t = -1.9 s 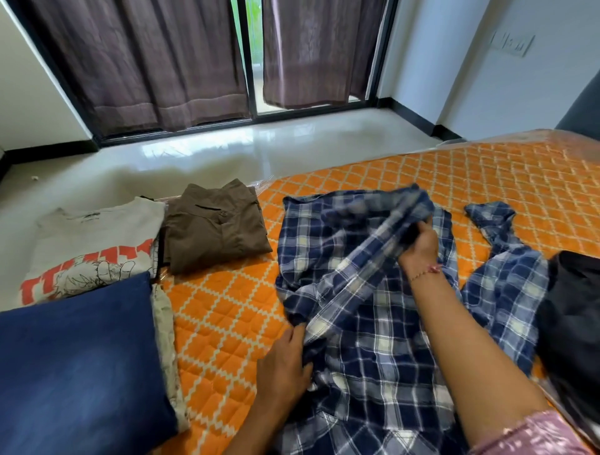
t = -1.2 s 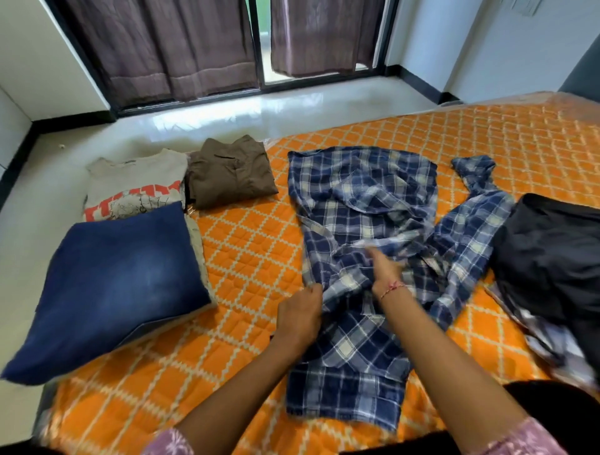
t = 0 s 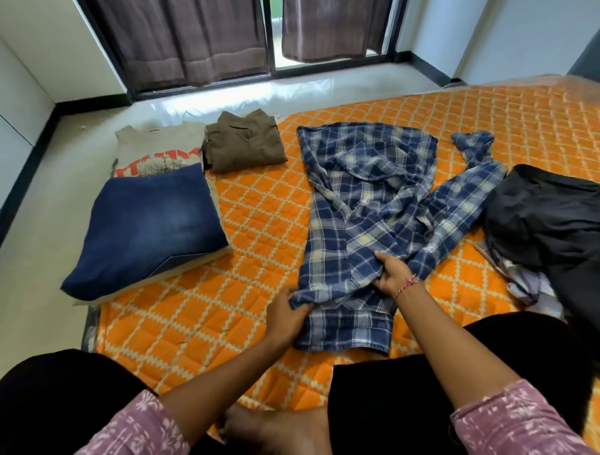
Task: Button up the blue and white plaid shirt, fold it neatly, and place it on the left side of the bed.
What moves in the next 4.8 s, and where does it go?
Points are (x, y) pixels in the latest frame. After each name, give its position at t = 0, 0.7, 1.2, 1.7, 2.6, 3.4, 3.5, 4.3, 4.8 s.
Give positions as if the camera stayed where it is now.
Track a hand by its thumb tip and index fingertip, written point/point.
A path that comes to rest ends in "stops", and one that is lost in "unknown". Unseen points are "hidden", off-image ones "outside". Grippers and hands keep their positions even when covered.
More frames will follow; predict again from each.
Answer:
blue and white plaid shirt: (366, 223) (371, 229) (368, 211) (374, 207) (373, 209) (374, 215) (373, 213) stops
left hand: (314, 300)/(302, 285) (314, 216)/(311, 207) (313, 137)/(324, 150) (311, 127)/(313, 129) (334, 126)/(320, 140) (335, 124)/(324, 125) (331, 129)/(320, 130) (340, 164)/(328, 157) (362, 201)/(343, 189)
right hand: (371, 254)/(365, 252) (338, 202)/(344, 195) (340, 158)/(353, 143) (391, 143)/(389, 146) (347, 142)/(347, 155) (363, 144)/(382, 134) (361, 138)/(381, 126) (354, 189)/(360, 202) (403, 214)/(407, 231)

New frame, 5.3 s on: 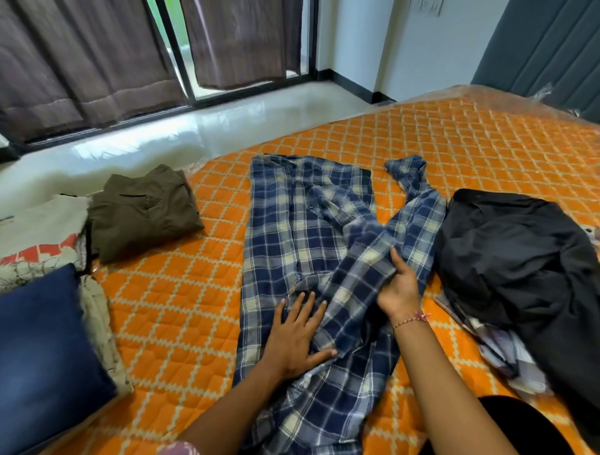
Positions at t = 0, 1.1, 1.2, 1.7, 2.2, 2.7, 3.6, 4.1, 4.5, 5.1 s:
blue and white plaid shirt: (323, 296) (325, 260) (312, 259) (309, 268) (310, 266) (308, 262) (312, 285) (312, 305) stops
left hand: (337, 348)/(317, 307) (328, 125)/(350, 136) (282, 142)/(300, 149) (293, 197)/(282, 177) (278, 182)/(286, 183) (275, 181)/(276, 189) (275, 264)/(273, 275) (286, 315)/(283, 324) (313, 351)/(297, 318) (317, 315)/(297, 311)
right hand: (393, 245)/(376, 241) (338, 142)/(334, 123) (284, 155)/(275, 145) (328, 203)/(332, 179) (340, 193)/(334, 185) (328, 146)/(322, 142) (334, 243)/(340, 248) (281, 359)/(290, 340) (327, 296)/(328, 316) (360, 271)/(363, 272)

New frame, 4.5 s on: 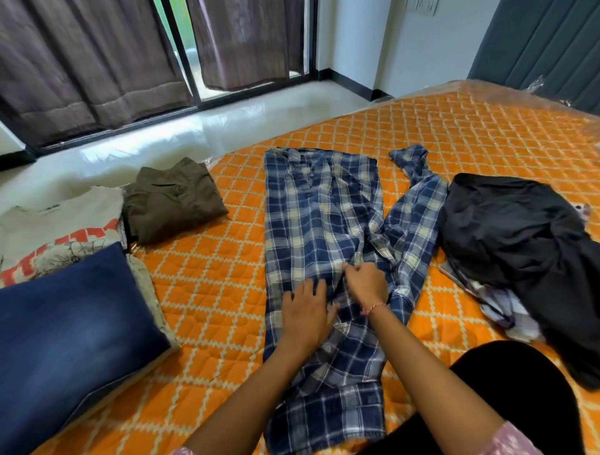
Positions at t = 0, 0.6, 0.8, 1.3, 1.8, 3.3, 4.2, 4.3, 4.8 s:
blue and white plaid shirt: (330, 277) (332, 277) (336, 275) (335, 261) (320, 264) (306, 263) (305, 235) (309, 238) (304, 250)
left hand: (335, 310)/(319, 284) (337, 280)/(319, 279) (361, 294)/(341, 267) (354, 258)/(344, 254) (247, 199)/(258, 194) (301, 228)/(307, 221) (324, 173)/(324, 179) (312, 178)/(316, 182) (297, 177)/(297, 180)
right hand: (344, 265)/(346, 282) (373, 244)/(375, 245) (416, 246)/(433, 251) (407, 177)/(404, 174) (304, 279)/(298, 236) (336, 219)/(333, 228) (307, 135)/(305, 140) (297, 150)/(295, 152) (336, 159)/(339, 160)

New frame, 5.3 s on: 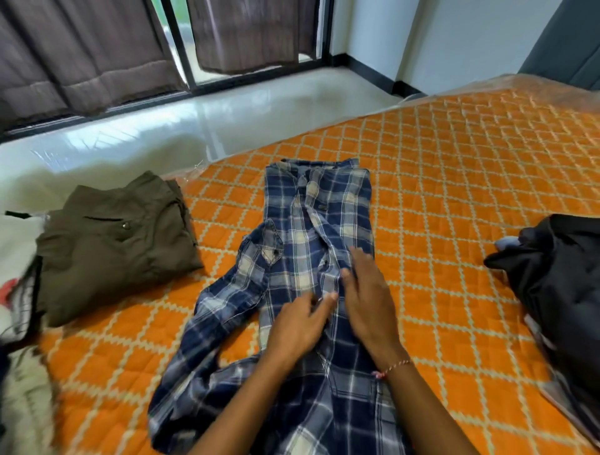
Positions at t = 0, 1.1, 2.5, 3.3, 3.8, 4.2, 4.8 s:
blue and white plaid shirt: (319, 333) (319, 332) (324, 421) (327, 365) (325, 352) (322, 322) (320, 316)
left hand: (333, 303)/(322, 320) (311, 260)/(312, 270) (151, 296)/(149, 313) (280, 276)/(286, 276) (291, 214)/(311, 235) (303, 161)/(321, 186) (311, 225)/(320, 237)
right hand: (334, 270)/(346, 243) (373, 229)/(383, 220) outside (276, 249)/(294, 288) (306, 231)/(292, 241) (333, 188)/(322, 192) (342, 231)/(336, 235)

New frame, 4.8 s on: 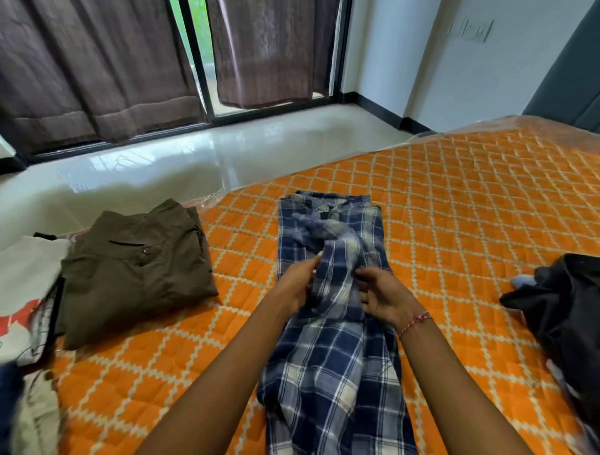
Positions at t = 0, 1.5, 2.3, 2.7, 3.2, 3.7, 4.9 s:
blue and white plaid shirt: (333, 352) (335, 354) (338, 394) (339, 413) (339, 432) outside (335, 353)
left hand: (325, 257)/(334, 269) (330, 287)/(331, 296) (305, 342)/(305, 353) (294, 349)/(296, 363) (276, 373)/(242, 359) (354, 443)/(331, 376) (316, 222)/(315, 218)
right hand: (356, 265)/(350, 268) (358, 244)/(355, 250) (350, 322)/(358, 335) (365, 331)/(357, 337) outside/(399, 433) outside (360, 207)/(343, 213)

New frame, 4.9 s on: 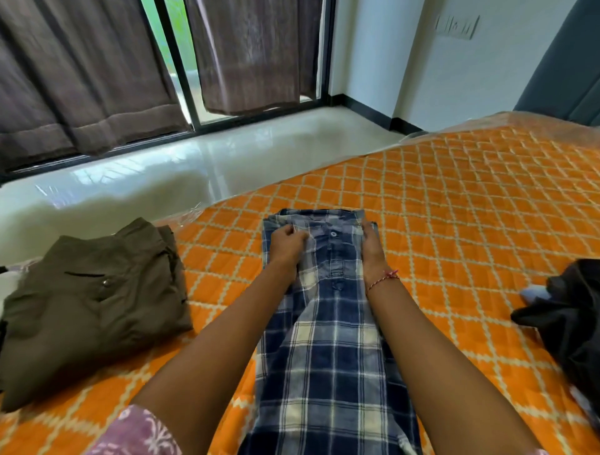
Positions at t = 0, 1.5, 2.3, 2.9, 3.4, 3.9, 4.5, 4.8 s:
blue and white plaid shirt: (330, 385) outside outside (335, 382) (344, 406) outside outside outside
left hand: (303, 235)/(303, 231) outside outside/(322, 398) (277, 247)/(253, 243) (285, 241)/(288, 230) (267, 440)/(297, 410) outside outside
right hand: (352, 218)/(333, 225) outside outside/(354, 394) (361, 238)/(371, 248) (376, 220)/(377, 213) (439, 429)/(394, 400) outside/(390, 448) outside

